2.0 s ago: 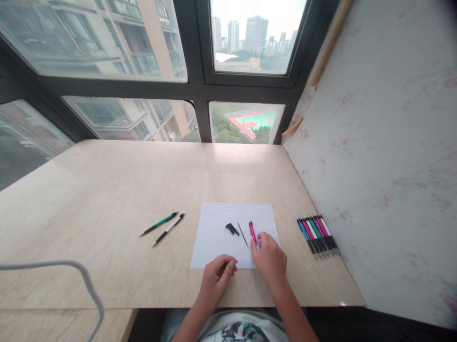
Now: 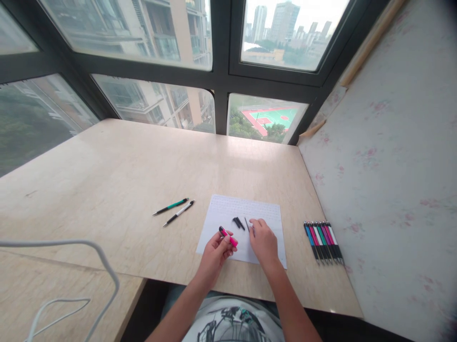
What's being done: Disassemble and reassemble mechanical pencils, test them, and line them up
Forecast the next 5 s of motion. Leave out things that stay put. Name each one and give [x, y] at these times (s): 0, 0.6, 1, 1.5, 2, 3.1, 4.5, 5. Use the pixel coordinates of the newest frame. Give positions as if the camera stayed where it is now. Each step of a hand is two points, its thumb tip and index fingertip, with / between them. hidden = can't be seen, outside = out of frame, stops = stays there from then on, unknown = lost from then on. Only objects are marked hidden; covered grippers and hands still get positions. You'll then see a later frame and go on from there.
pink mechanical pencil: [228, 237] [228, 234] [229, 236] [230, 237] [228, 235] [217, 230] stops
thin black lead tube: [247, 225] [247, 225] [247, 225] [247, 225] [249, 231] [238, 240] [231, 239] [231, 236]
left hand: [230, 236]/[232, 235] [230, 235]/[230, 232] [232, 237]/[232, 235] [232, 238]/[233, 237] [229, 236]/[230, 235] [220, 231]/[220, 229] stops
right hand: [253, 228]/[250, 223] [243, 240]/[240, 242] [241, 243]/[238, 247] [242, 244]/[239, 247] [254, 241]/[254, 243] [253, 249]/[249, 250] [248, 229]/[239, 222] [251, 236]/[248, 231]

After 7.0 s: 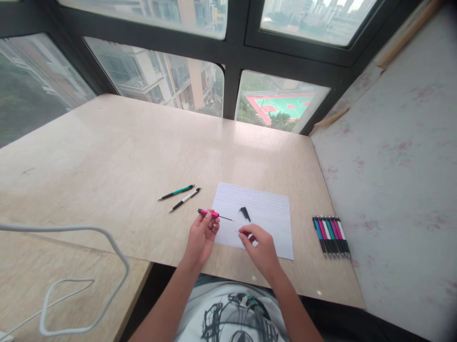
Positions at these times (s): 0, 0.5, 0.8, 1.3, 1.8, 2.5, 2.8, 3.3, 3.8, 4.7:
pink mechanical pencil: [208, 213] [223, 218] [223, 219] [223, 219] [218, 218] [231, 226] [234, 227] stops
thin black lead tube: [226, 219] [241, 224] [242, 225] [240, 224] [236, 223] hidden hidden hidden hidden hidden
black front barrel tube: [247, 215] [247, 215] [247, 215] [247, 215] [253, 213] [247, 230] [249, 230] [251, 233] stops
left hand: [211, 215]/[211, 212] [227, 220]/[226, 217] [228, 221]/[227, 218] [227, 221]/[226, 219] [223, 220]/[222, 217] [233, 226]/[233, 223] [236, 228]/[236, 226] stops
right hand: [241, 234]/[238, 235] [260, 231]/[256, 233] [257, 231]/[253, 233] [253, 228]/[250, 221] [257, 219]/[256, 220] [255, 233]/[253, 232] [256, 233]/[254, 234] [259, 232]/[255, 235] [255, 237]/[252, 237] [256, 236]/[256, 247]

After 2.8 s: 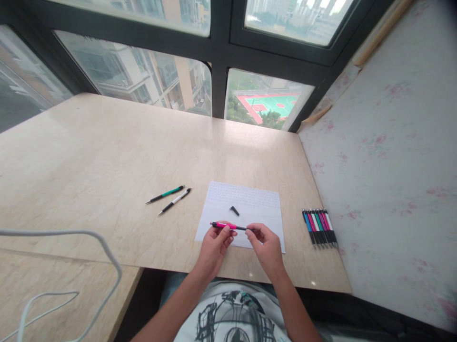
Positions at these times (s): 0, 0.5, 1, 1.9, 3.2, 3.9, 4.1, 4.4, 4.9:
pink mechanical pencil: [226, 226] [230, 228] [229, 227] [229, 227] [220, 218] [216, 212] [215, 212] [213, 211] [217, 215]
black front barrel tube: [241, 228] [243, 231] [242, 232] [241, 232] [229, 226] [226, 218] [227, 217] [225, 214] [229, 219]
black rubber grip sleeve: [235, 211] [235, 211] [235, 211] [235, 211] [235, 211] [239, 214] [240, 218] [239, 220] [238, 224]
left hand: [228, 227]/[229, 225] [231, 229]/[232, 228] [231, 229]/[231, 228] [231, 228]/[231, 227] [220, 218]/[221, 217] [216, 214]/[216, 212] [214, 213]/[215, 210] [212, 212]/[213, 209] [218, 217]/[219, 214]
right hand: [249, 231]/[247, 232] [252, 230]/[248, 232] [247, 234]/[244, 235] [248, 234]/[249, 245] [242, 221]/[240, 234] [242, 217]/[241, 216] [244, 221]/[241, 219] [243, 223]/[241, 222] [237, 225]/[236, 224]

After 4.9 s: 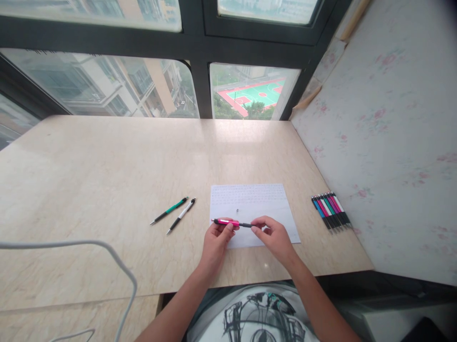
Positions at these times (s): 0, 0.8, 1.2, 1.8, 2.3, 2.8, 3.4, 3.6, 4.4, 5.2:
pink mechanical pencil: [230, 222] [221, 218] [222, 218] [229, 222] [229, 222] [234, 230] [256, 225] [261, 222] [276, 216] [281, 217]
black rubber grip sleeve: [253, 226] [235, 218] [236, 219] [243, 224] [242, 223] [241, 240] [254, 237] [257, 234] [268, 225] [273, 226]
small silver pencil tip: [238, 210] [245, 213] [246, 220] [250, 225] [249, 226] [247, 250] [253, 250] [254, 244] [263, 233] [269, 233]
left hand: [231, 225]/[231, 221] [221, 219]/[220, 216] [222, 219]/[221, 216] [230, 225]/[229, 221] [230, 224]/[228, 220] [236, 229]/[234, 229] [243, 234]/[243, 236] [232, 225]/[232, 224] [237, 232]/[239, 225] [243, 242]/[249, 234]
right hand: [253, 228]/[251, 227] [246, 216]/[244, 215] [248, 221]/[247, 220] [252, 219]/[251, 230] [250, 224]/[250, 233] [249, 227]/[245, 232] [260, 217]/[260, 209] [264, 219]/[271, 201] [278, 215]/[288, 198] [284, 213]/[292, 201]

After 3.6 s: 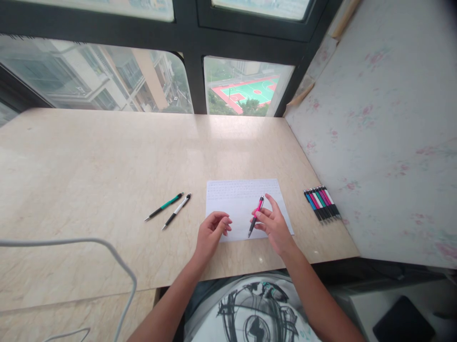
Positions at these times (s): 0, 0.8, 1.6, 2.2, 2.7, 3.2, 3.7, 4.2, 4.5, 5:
pink mechanical pencil: [256, 216] [270, 209] [275, 210] [274, 208] [274, 209] [285, 204] [289, 197] stops
black rubber grip sleeve: [252, 227] [263, 219] [268, 219] [267, 216] [266, 218] [276, 212] hidden hidden hidden hidden
small silver pencil tip: [249, 236] [258, 225] [263, 226] [263, 224] [262, 225] [271, 218] hidden hidden hidden hidden
left hand: [228, 218]/[228, 218] [232, 226]/[234, 219] [238, 235]/[245, 228] stops
right hand: [258, 212]/[266, 196] [273, 208]/[282, 192] [277, 206]/[286, 194] [277, 205]/[285, 193] [277, 206]/[284, 193] [283, 201]/[285, 197] [275, 188]/[272, 192] [273, 187]/[277, 198] stops

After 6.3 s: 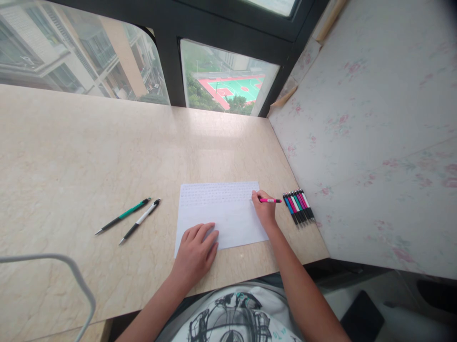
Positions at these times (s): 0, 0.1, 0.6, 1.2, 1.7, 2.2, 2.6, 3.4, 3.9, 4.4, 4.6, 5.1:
pink mechanical pencil: [266, 200] [266, 200] [266, 200] [266, 201] [275, 199] [268, 211] [269, 215] [255, 214] [262, 215] [284, 203] stops
right hand: [255, 192]/[258, 204] [255, 192]/[258, 204] [255, 192]/[258, 204] [255, 193]/[259, 204] [269, 187]/[261, 197] [266, 204]/[269, 193] [268, 207]/[268, 195] [257, 211]/[256, 208] [265, 213]/[263, 210] [287, 207]/[285, 206] stops

